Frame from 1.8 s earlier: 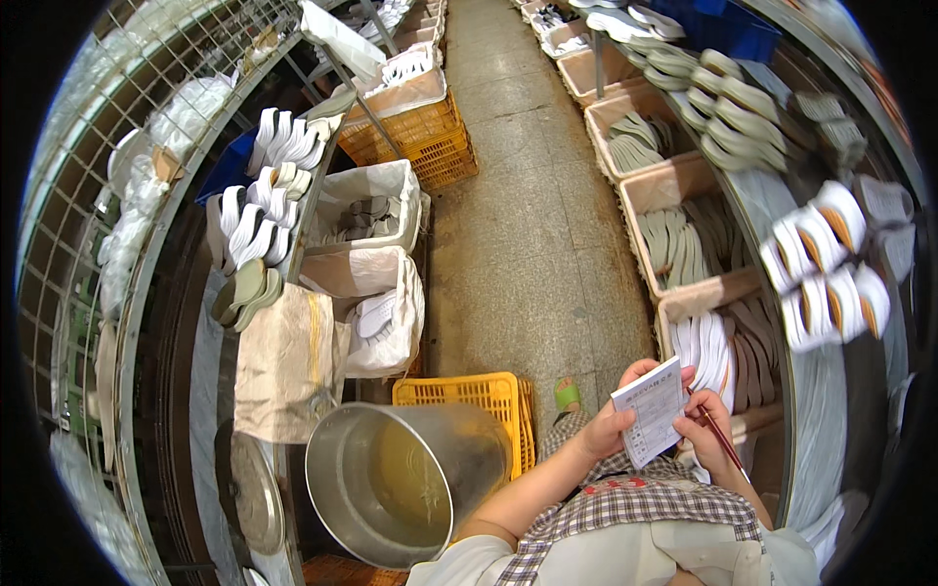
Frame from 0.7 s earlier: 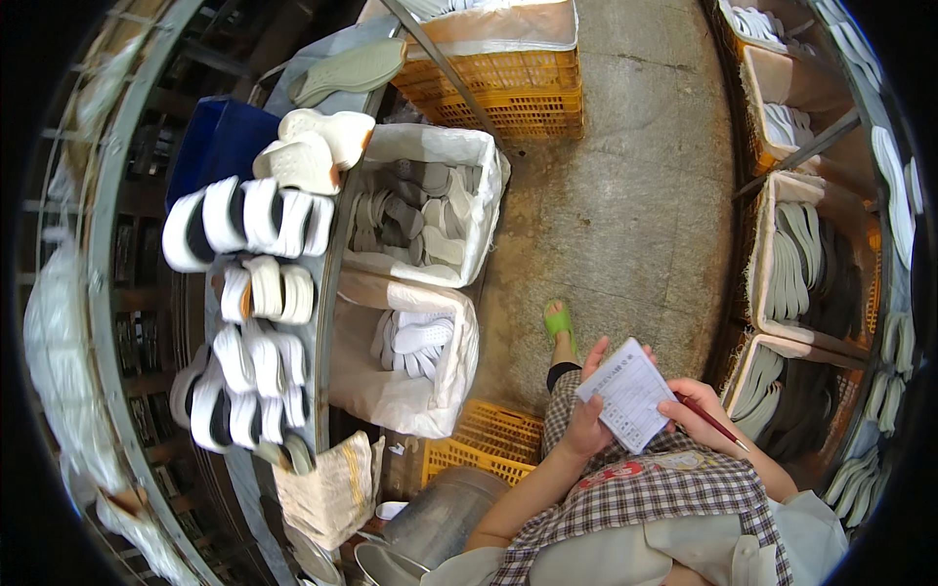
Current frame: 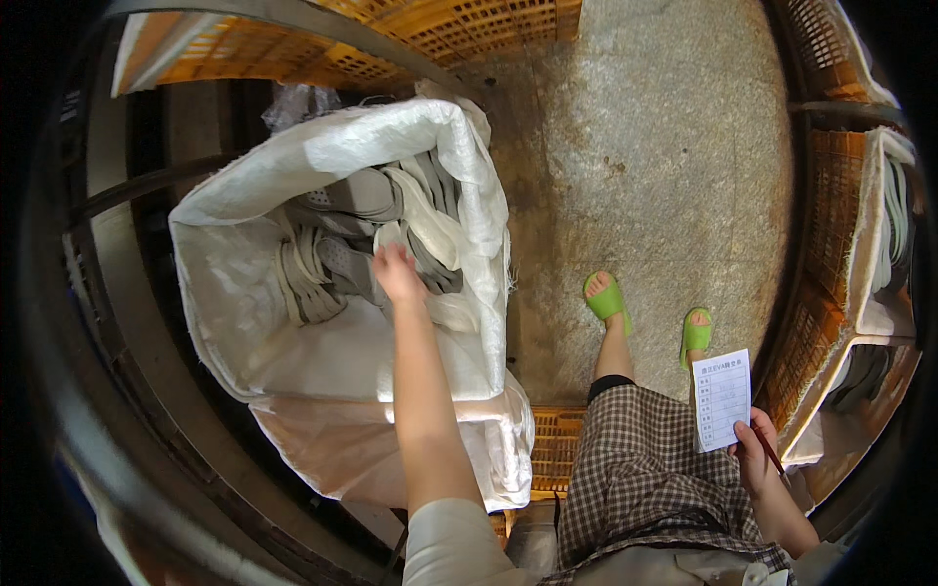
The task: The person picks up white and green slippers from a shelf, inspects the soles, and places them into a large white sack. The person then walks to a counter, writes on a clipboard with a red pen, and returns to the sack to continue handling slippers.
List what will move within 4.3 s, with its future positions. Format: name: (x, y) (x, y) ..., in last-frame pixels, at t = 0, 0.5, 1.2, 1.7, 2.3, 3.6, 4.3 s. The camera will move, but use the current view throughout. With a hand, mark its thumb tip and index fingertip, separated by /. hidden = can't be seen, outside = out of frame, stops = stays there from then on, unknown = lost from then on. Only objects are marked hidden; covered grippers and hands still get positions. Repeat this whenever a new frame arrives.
small white notepad: (723, 398) (711, 392) (714, 380) (705, 375) (712, 369) (711, 354) (727, 354)
red pen: (769, 450) (760, 439) (761, 424) (752, 415) (760, 412) (761, 393) (772, 394)
stack of gray shoe soles: (356, 195) (336, 203) (373, 341) (413, 238) (415, 236) (413, 186) (413, 186)
gray perforated shoe sole: (349, 267) (349, 267) (349, 267) (349, 267) (349, 267) (364, 288) (360, 280)
left hand: (388, 242)/(386, 244) (338, 218)/(343, 218) (306, 344)/(301, 328) (388, 199)/(344, 184) (392, 235)/(405, 228) (368, 336)/(376, 333) (362, 325)/(364, 327)
right hand: (741, 423)/(736, 415) (731, 412)/(727, 404) (733, 399)/(729, 394) (725, 392)/(721, 389) (732, 388)/(728, 384) (734, 372)/(729, 370) (747, 372)/(741, 368)

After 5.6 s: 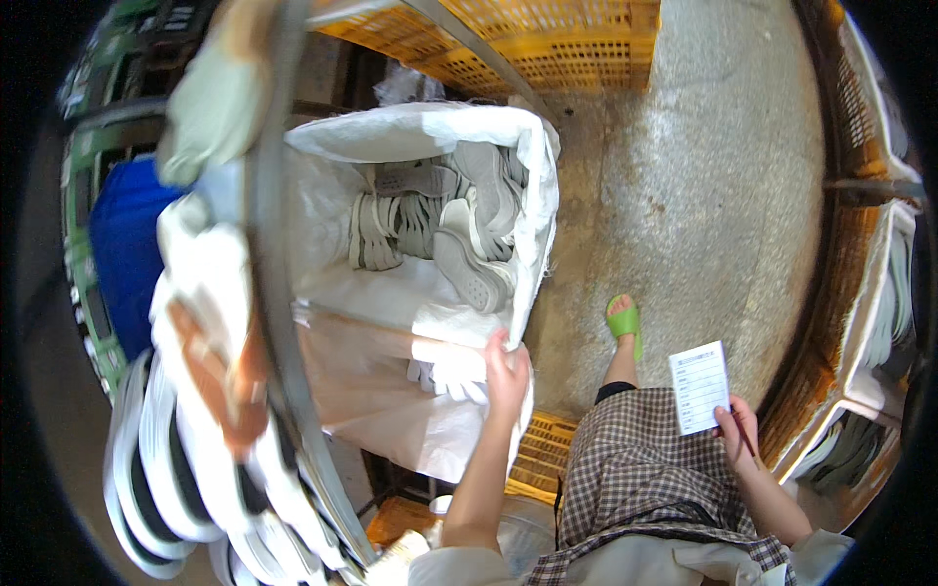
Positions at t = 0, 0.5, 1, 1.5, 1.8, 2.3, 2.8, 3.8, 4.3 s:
small white notepad: (701, 387) (528, 507) outside outside outside outside outside outside outside
red pen: (742, 431) (614, 542) outside outside outside outside outside outside outside
left hand: (520, 354)/(499, 333) (539, 524)/(523, 507) outside outside outside outside outside outside outside
right hand: (718, 409)/(713, 401) (561, 527)/(556, 510) outside outside outside outside outside outside outside

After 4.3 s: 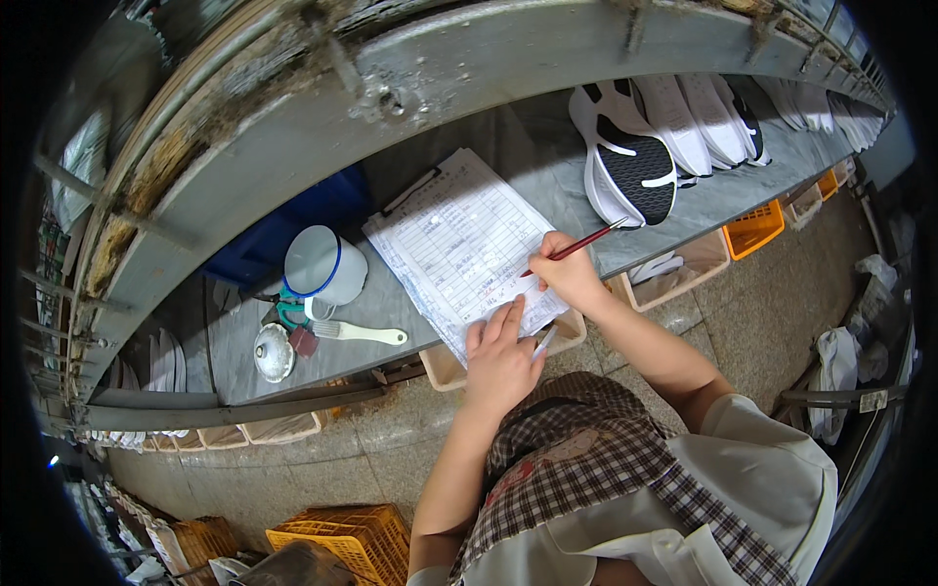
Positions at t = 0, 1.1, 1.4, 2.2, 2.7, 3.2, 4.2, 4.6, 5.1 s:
small white notepad: (544, 341) (466, 295) (460, 291) stops
red pen: (575, 246) (587, 236) (586, 240) (501, 251) (506, 246) (514, 238) (510, 252) stops
left hand: (542, 354)/(528, 350) (471, 298)/(428, 279) (482, 331)/(466, 309) (381, 267)/(390, 257) stops
right hand: (527, 266)/(542, 269) (536, 236)/(554, 246) (535, 238)/(555, 249) (458, 272)/(476, 272) (464, 266)/(481, 268) (467, 252)/(486, 255) (465, 271)/(484, 272) stops

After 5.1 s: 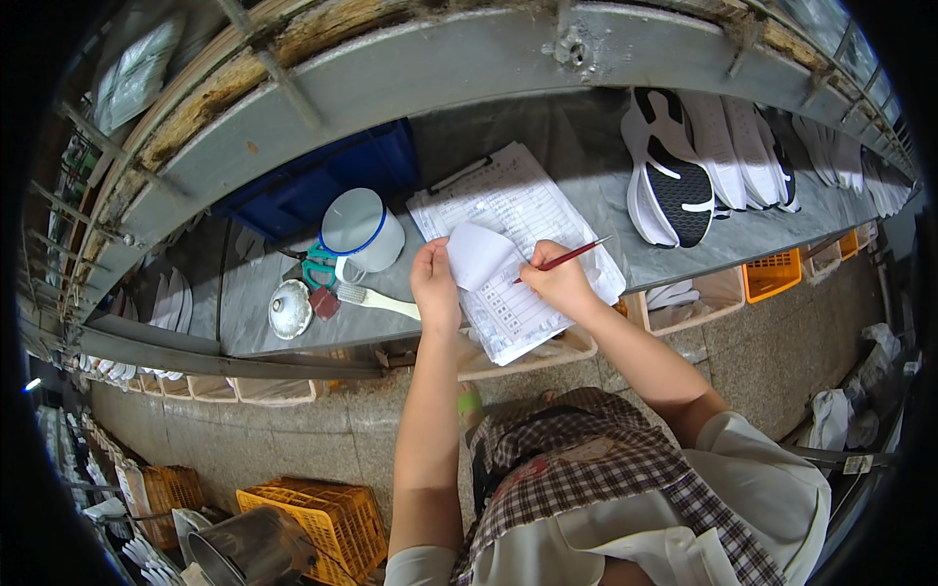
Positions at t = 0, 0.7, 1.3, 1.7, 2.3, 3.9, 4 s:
red pen: (563, 258) (567, 257) (573, 258) (568, 264) (575, 268) (583, 287) (586, 286)
right hand: (522, 267)/(538, 273) (524, 267)/(539, 271) (530, 266)/(545, 271) (523, 280)/(541, 281) (530, 279)/(548, 284) (537, 301)/(556, 303) (537, 301)/(556, 303)

